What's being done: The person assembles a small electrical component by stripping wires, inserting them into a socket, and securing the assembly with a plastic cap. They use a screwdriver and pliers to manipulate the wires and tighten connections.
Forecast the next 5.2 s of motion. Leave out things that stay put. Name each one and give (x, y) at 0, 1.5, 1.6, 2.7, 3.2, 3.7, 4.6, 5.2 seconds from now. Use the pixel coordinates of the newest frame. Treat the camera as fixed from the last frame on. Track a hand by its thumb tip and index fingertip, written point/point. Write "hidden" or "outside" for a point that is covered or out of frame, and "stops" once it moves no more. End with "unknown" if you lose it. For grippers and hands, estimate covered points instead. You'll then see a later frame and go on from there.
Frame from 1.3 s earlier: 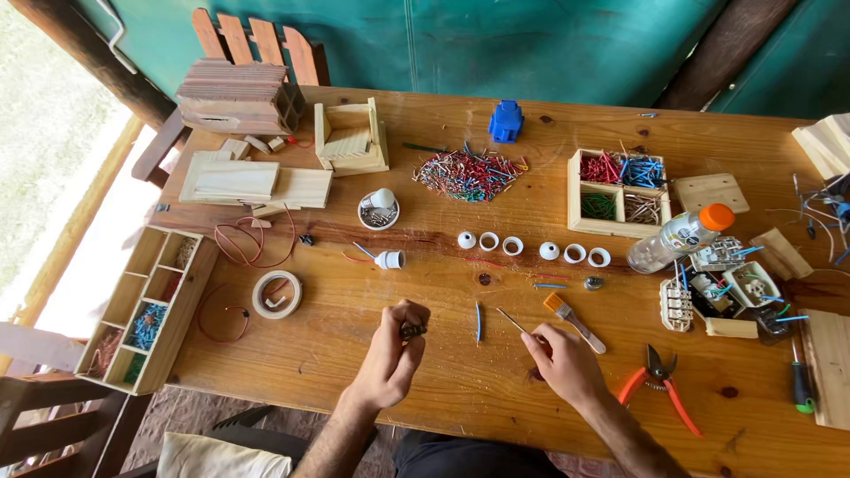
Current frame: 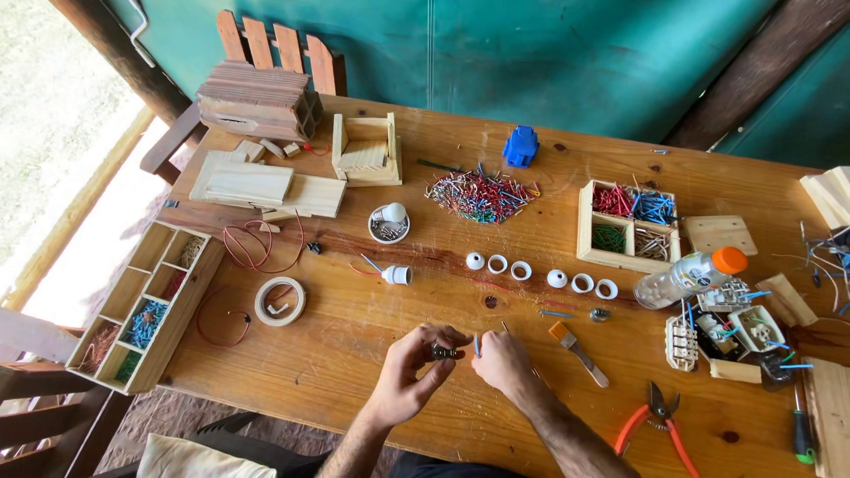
small black lamp socket core: (444, 353) (452, 367) (433, 343) (454, 345) (476, 356) (485, 362) stops
short blue wire with stripped ends: (477, 345) (494, 326) (489, 333) (526, 347) (546, 392) (558, 398) (574, 413) (576, 397)
left hand: (451, 362)/(449, 355) (473, 359)/(469, 366) (471, 353)/(469, 335) (479, 339)/(472, 347) (484, 363)/(483, 354) (493, 371)/(494, 357) (497, 376)/(491, 353) (501, 379)/(498, 360)
right hand: (477, 354)/(488, 351) (484, 332)/(481, 340) (484, 340)/(478, 338) (506, 341)/(501, 338) (519, 368)/(517, 360) (527, 378)/(531, 366) (527, 383)/(524, 372) (527, 374)/(533, 360)

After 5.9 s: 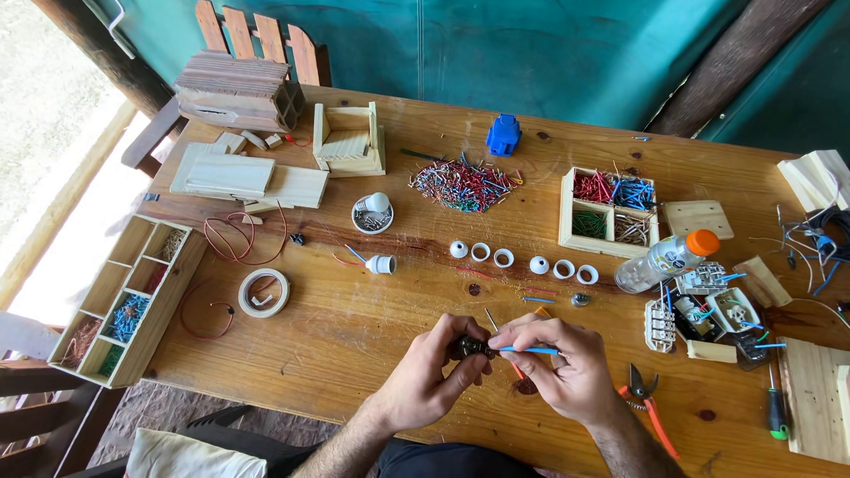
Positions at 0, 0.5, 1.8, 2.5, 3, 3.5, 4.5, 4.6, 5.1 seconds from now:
small black lamp socket core: (469, 348) (471, 347) (471, 352) (464, 347) (467, 355) (463, 352) (455, 347) (454, 346) (455, 337)
short blue wire with stripped ends: (529, 351) (528, 350) (515, 345) (512, 342) (522, 362) (514, 364) (496, 356) (497, 352) (479, 320)
left hand: (483, 359)/(477, 345) (484, 360)/(481, 347) (467, 350)/(477, 357) (471, 360)/(478, 341) (476, 366)/(478, 351) (472, 362)/(475, 350) (467, 353)/(469, 345) stops
right hand: (511, 353)/(519, 348) (508, 352)/(518, 349) (487, 355)/(485, 356) (507, 361)/(498, 337) (503, 362)/(494, 354) (498, 360)/(491, 351) (479, 346)/(472, 341) (478, 343)/(474, 341) (496, 335)/(489, 324)

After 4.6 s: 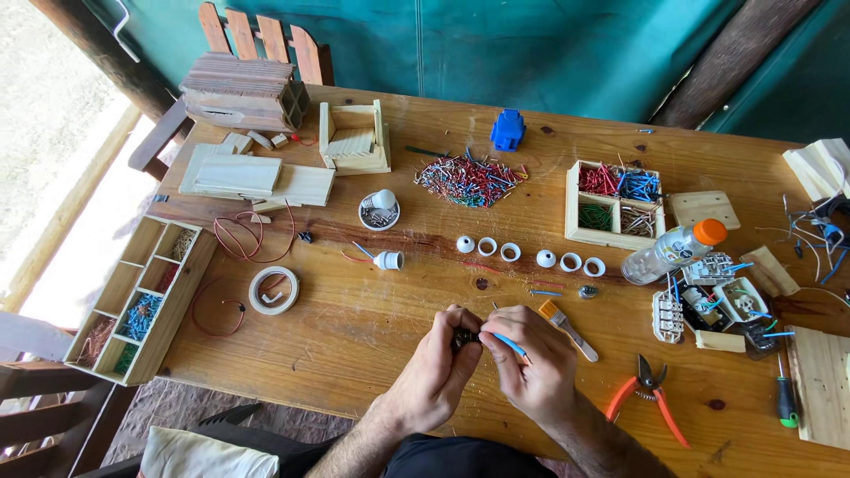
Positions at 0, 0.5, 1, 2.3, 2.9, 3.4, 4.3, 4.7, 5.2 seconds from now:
short blue wire with stripped ends: (507, 343) (489, 311) (495, 310) (505, 340) (486, 349) (479, 348) (477, 351) stops
red-handled screwdriver: (505, 316) (505, 316) (505, 316) (505, 316) (514, 338) (525, 337) (526, 367) (523, 371) (526, 376)
left hand: (475, 344)/(477, 337) (472, 342)/(480, 330) (465, 339)/(484, 339) (485, 356)/(490, 352) (472, 343)/(474, 332) (462, 343)/(466, 334) (461, 345)/(465, 337) (459, 344)/(464, 339) (459, 349)/(465, 344)
right hand: (489, 335)/(484, 332) (506, 326)/(499, 316) (505, 320)/(496, 311) (497, 343)/(491, 343) (509, 358)/(524, 348) (530, 350)/(522, 342) (530, 380)/(534, 369) (520, 384)/(531, 364) (513, 385)/(530, 369)

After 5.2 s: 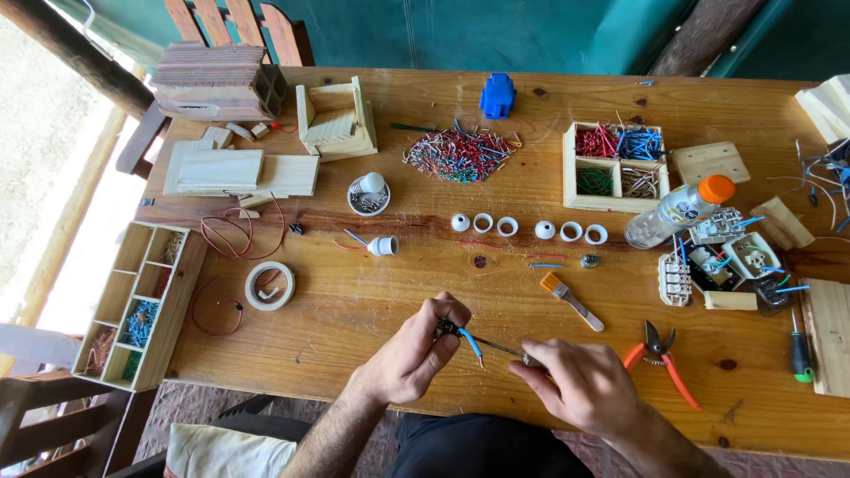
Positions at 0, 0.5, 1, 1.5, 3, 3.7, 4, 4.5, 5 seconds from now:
red-handled screwdriver: (523, 357) (516, 362) (506, 360) (510, 365) (499, 358) (489, 359) (493, 358) (502, 362) (500, 357)
right hand: (513, 365)/(528, 349) (505, 382)/(513, 354) (508, 370)/(514, 378) (499, 376)/(511, 355) (504, 371)/(499, 356) (496, 379)/(491, 361) (501, 379)/(489, 360) (492, 374)/(494, 354) (502, 355)/(493, 352)

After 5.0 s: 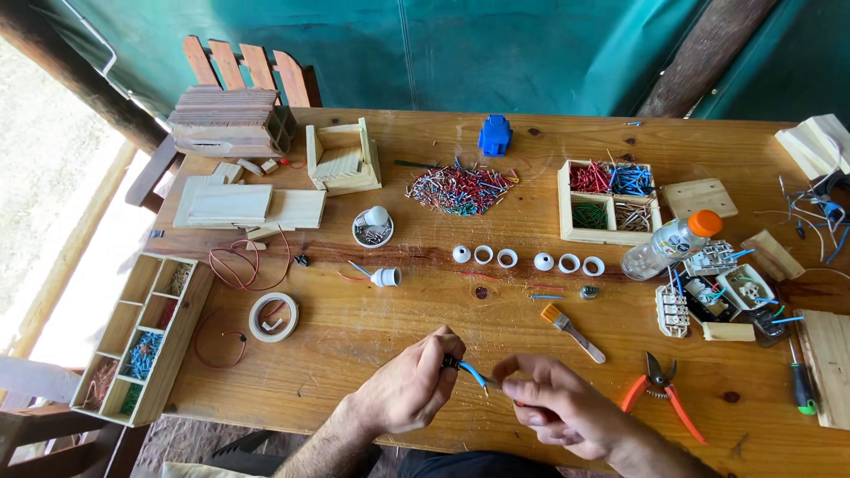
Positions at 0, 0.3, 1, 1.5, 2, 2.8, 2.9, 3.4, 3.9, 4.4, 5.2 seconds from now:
short blue wire with stripped ends: (474, 373) (463, 364) (461, 374) (459, 376) (464, 382) (458, 376) (457, 377) (464, 371) (469, 374) (471, 369) (471, 367)
right hand: (505, 386)/(496, 383) (498, 404)/(508, 385) (502, 407)/(509, 390) (505, 386)/(512, 402) (498, 407)/(509, 392) (496, 405)/(508, 383) (503, 396)/(502, 397) (495, 396)/(508, 387) (504, 404)/(506, 387) (505, 398)/(519, 382) (503, 396)/(490, 385)

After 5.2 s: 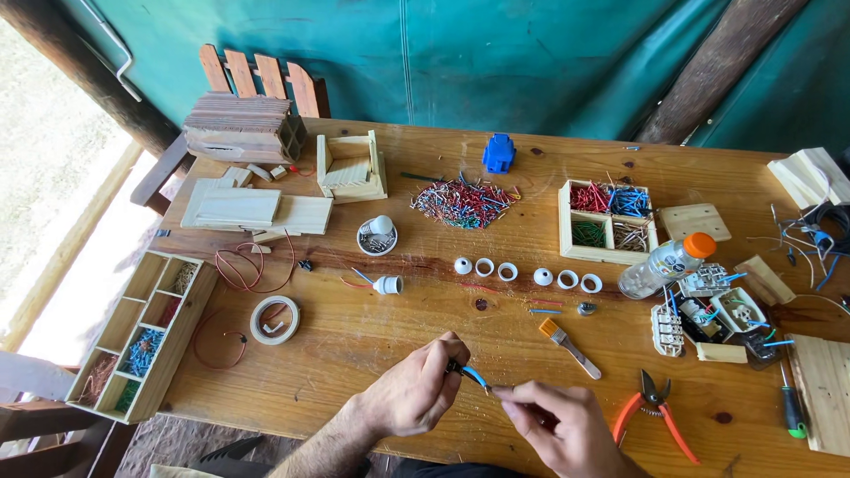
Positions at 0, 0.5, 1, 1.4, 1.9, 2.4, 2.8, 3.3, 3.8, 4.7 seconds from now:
small black lamp socket core: (453, 366) (446, 344) (463, 363) (464, 365) (458, 362) (447, 365) (449, 367) (459, 378) (440, 389) (443, 398)
short blue wire with stripped ends: (475, 376) (457, 343) (510, 352) (509, 352) (495, 345) (458, 373) (458, 366) (486, 362) (464, 371) (454, 372)
red-handled screwdriver: (511, 396) (521, 372) (536, 347) (543, 344) (571, 336) (505, 351) (506, 350) stops
left hand: (456, 375)/(459, 369) (456, 350)/(457, 337) (492, 388)/(472, 353) (489, 385)/(472, 358) (478, 380)/(455, 356) (465, 380)/(454, 358) (469, 383)/(451, 359) (485, 396)/(462, 366) (445, 387)/(448, 378) (446, 395)/(444, 387)
right hand: (506, 406)/(492, 395) (519, 383)/(509, 368) (517, 362)/(516, 352) (518, 356)/(522, 354) (559, 339)/(551, 333) (497, 351)/(506, 348) (500, 357)/(506, 343) (472, 376)/(469, 371) (450, 387)/(450, 388) (450, 399)/(451, 398)

